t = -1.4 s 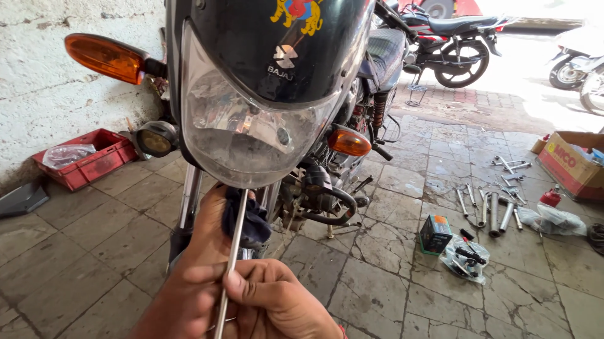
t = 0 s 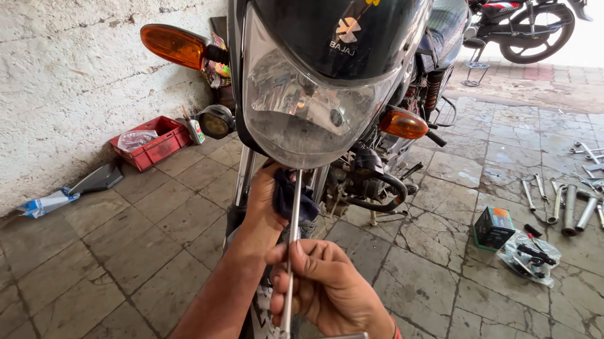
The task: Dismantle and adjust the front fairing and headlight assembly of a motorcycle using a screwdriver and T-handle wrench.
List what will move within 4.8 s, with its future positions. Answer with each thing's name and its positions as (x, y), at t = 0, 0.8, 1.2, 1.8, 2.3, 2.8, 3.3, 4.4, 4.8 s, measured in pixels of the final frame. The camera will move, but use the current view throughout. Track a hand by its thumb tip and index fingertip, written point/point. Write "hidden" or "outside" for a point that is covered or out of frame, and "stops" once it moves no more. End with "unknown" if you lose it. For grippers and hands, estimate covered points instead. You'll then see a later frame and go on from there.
metal T-handle wrench: (292, 254) (290, 250) (287, 249) (290, 240) (297, 235) (297, 238) (304, 235) (299, 226) (303, 225)
right hand: (294, 254)/(276, 253) (290, 265)/(269, 260) (288, 258)/(259, 252) (289, 264)/(263, 250) (295, 259)/(268, 245) (295, 253)/(267, 246) (300, 247)/(281, 252) (293, 254)/(286, 253) (301, 258)/(283, 247)

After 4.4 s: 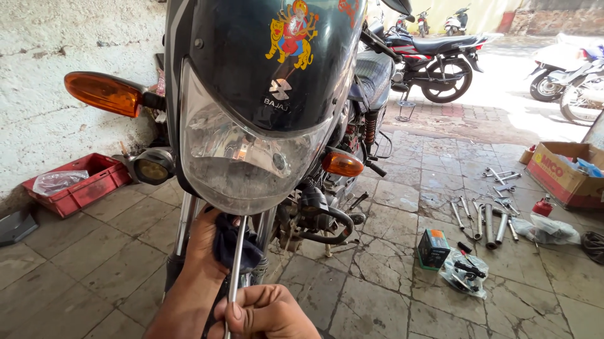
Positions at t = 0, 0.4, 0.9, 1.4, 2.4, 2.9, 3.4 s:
metal T-handle wrench: (235, 278) (237, 278) (235, 277) (238, 284) (317, 287) hidden hidden
dark blue cloth: (236, 247) (236, 247) (237, 248) (241, 250) (255, 258) (246, 278) (244, 283)
black front fairing with headlight: (261, 108) (261, 108) (261, 108) (261, 108) (270, 140) (257, 154) (264, 161)
left hand: (229, 200)/(231, 197) (229, 200)/(233, 201) (230, 201)/(231, 200) (230, 210)/(232, 209) (220, 210)/(240, 208) (210, 224)/(231, 218) (207, 228)/(231, 225)
right hand: (228, 311)/(221, 311) (235, 316)/(215, 305) (233, 314)/(207, 304) (233, 288)/(214, 305) (323, 334)/outside unknown

